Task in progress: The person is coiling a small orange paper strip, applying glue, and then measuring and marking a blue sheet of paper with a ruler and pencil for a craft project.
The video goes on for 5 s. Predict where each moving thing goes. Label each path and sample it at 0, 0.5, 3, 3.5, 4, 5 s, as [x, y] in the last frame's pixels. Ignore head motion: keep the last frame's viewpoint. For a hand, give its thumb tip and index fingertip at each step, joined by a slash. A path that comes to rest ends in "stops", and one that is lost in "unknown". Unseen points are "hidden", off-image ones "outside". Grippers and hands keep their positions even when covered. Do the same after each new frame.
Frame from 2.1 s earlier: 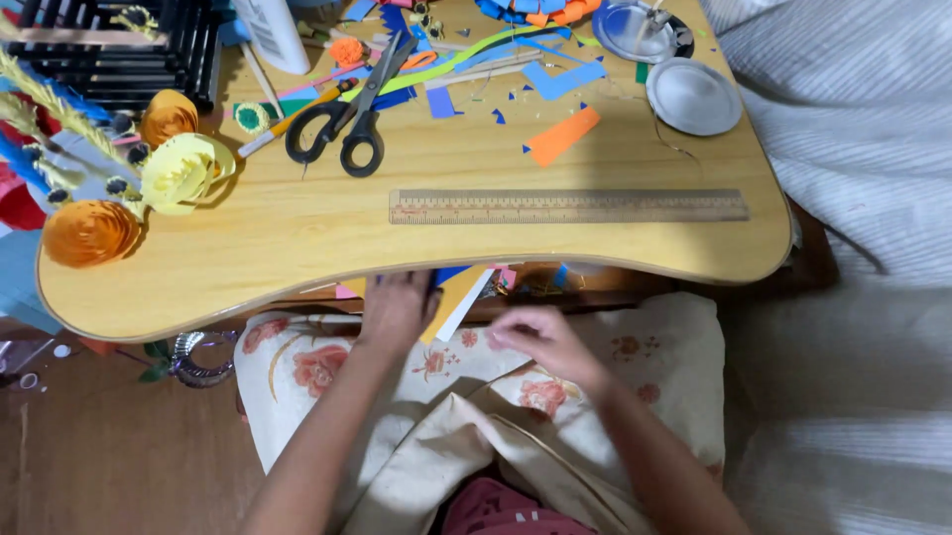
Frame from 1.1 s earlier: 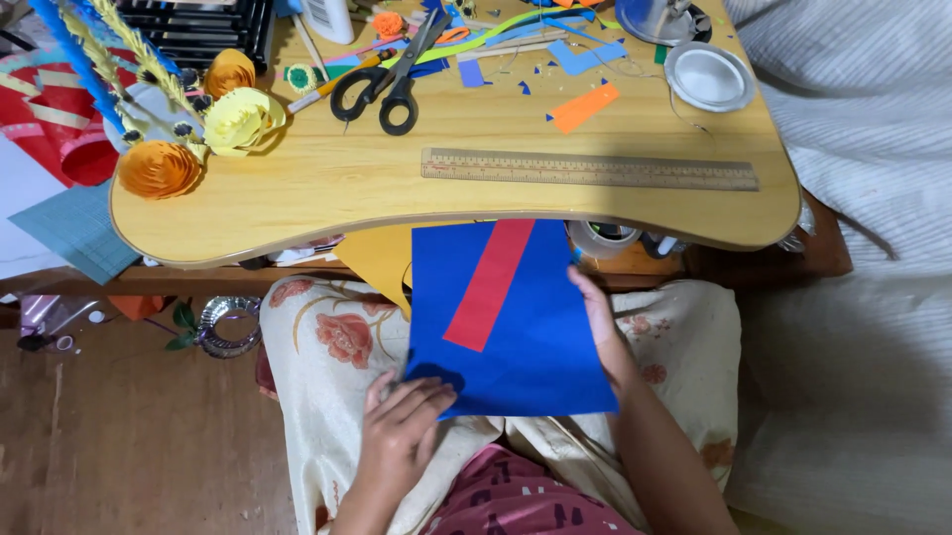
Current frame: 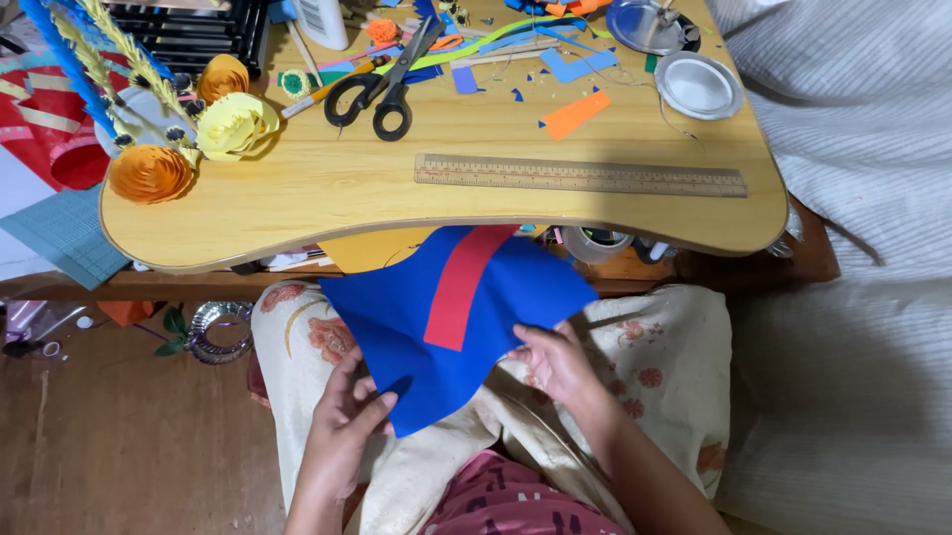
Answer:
blue paper sheet: [454, 315] [445, 314] hidden hidden [515, 233] [572, 121]
left hand: [389, 400]/[370, 347] [378, 416]/[376, 363] unknown
right hand: [522, 330]/[529, 314] [523, 361]/[517, 359] outside outside [585, 345]/[529, 235] [784, 152]/[774, 114]

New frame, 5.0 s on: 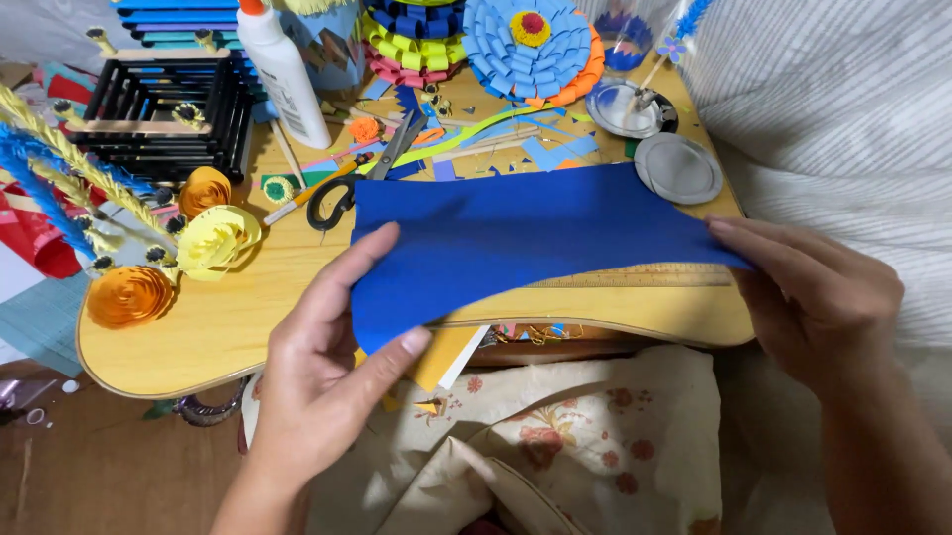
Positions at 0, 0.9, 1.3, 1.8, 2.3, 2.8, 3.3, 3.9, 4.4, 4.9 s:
blue paper sheet: [528, 238] [522, 237] [535, 206] [527, 184] [529, 180] [524, 180] [534, 211] [517, 212] [517, 212] [518, 204]
clear plastic ruler: [625, 276] [625, 276] [625, 276] [625, 276] [573, 277] [582, 280] [576, 357] [515, 251] stops
yellow pencil: [315, 190] [315, 190] [315, 190] [315, 190] [315, 190] [315, 190] [315, 190] [326, 181] [335, 174] [324, 127]
left hand: [422, 343]/[392, 238] [374, 362]/[375, 325] [394, 309]/[376, 222] [416, 276]/[382, 308] [491, 317]/[486, 257] [475, 310]/[483, 296] [497, 367]/[516, 337] [292, 188]/[289, 181] [296, 182]/[298, 163] [296, 166]/[282, 163]
right hand: [735, 259]/[723, 226] [671, 301]/[666, 303] [666, 297]/[646, 276] [676, 269]/[669, 243] [676, 263]/[668, 238] [668, 265]/[657, 244] [712, 292]/[672, 256] [629, 336]/[610, 287] [511, 375]/[494, 296] [509, 368]/[493, 292]

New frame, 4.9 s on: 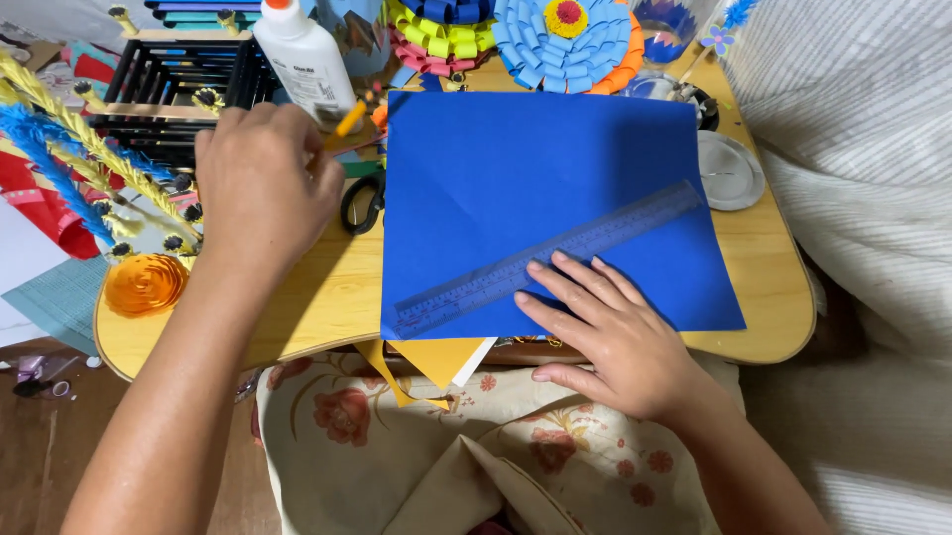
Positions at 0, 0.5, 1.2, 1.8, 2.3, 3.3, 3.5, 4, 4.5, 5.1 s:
blue paper sheet: [553, 211] [553, 211] [558, 184] [552, 174] [555, 177] [562, 167] [557, 173] stops
clear plastic ruler: [547, 257] [547, 257] [567, 237] [577, 259] [587, 272] [587, 286] [592, 290] [575, 293] [566, 287] [562, 286]
yellow pencil: [350, 120] [325, 99] [393, 275] [402, 272] [408, 270] [474, 252] [452, 261] [326, 307] stops
left hand: [321, 160]/[306, 157] [310, 36]/[388, 93] [423, 294]/[427, 270] [431, 305]/[436, 292] [458, 318]/[450, 279] [512, 342]/[494, 243] [506, 360]/[494, 243] [428, 358]/[388, 308] [418, 361]/[387, 320] [414, 348]/[383, 311]
right hand: [534, 377]/[520, 298] [541, 365]/[521, 290] [521, 348]/[535, 280] [565, 348]/[584, 288] [560, 327]/[585, 288] [585, 334]/[609, 285] [576, 348]/[583, 291] [575, 354]/[579, 300] [569, 360]/[574, 302] [571, 364]/[570, 304]

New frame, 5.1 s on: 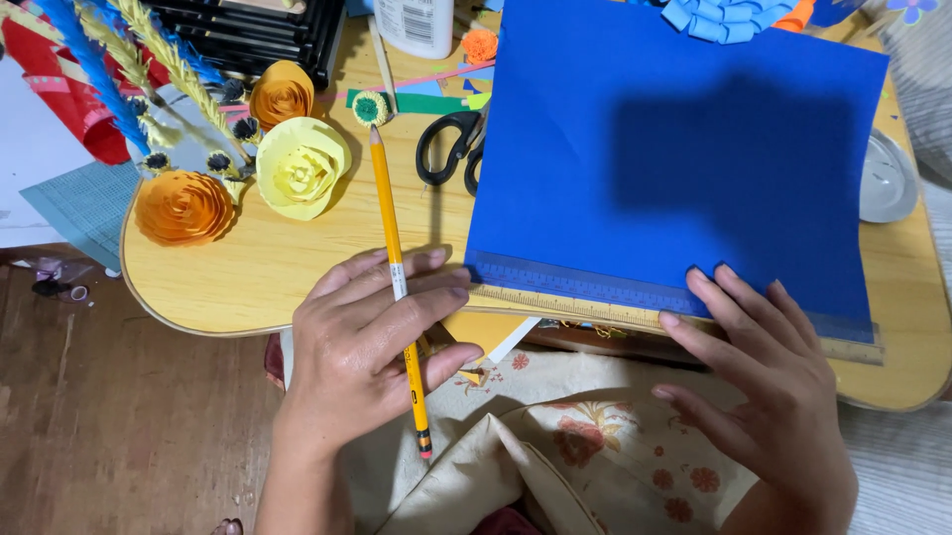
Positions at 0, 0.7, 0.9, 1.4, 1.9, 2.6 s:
clear plastic ruler: [669, 306] [656, 293] [655, 288] [660, 294] [655, 306] [654, 321]
yellow pencil: [400, 291] [389, 260] [392, 251] [411, 250] [396, 249] [401, 244]
left hand: [488, 354]/[459, 306] [484, 319]/[454, 273] [491, 309]/[457, 268] [495, 315]/[463, 257] [476, 323]/[452, 257] [461, 345]/[453, 270]
right hand: [651, 391]/[665, 324] [653, 396]/[663, 318] [653, 395]/[664, 321] [624, 410]/[628, 306] [618, 401]/[619, 308] [622, 399]/[597, 312]

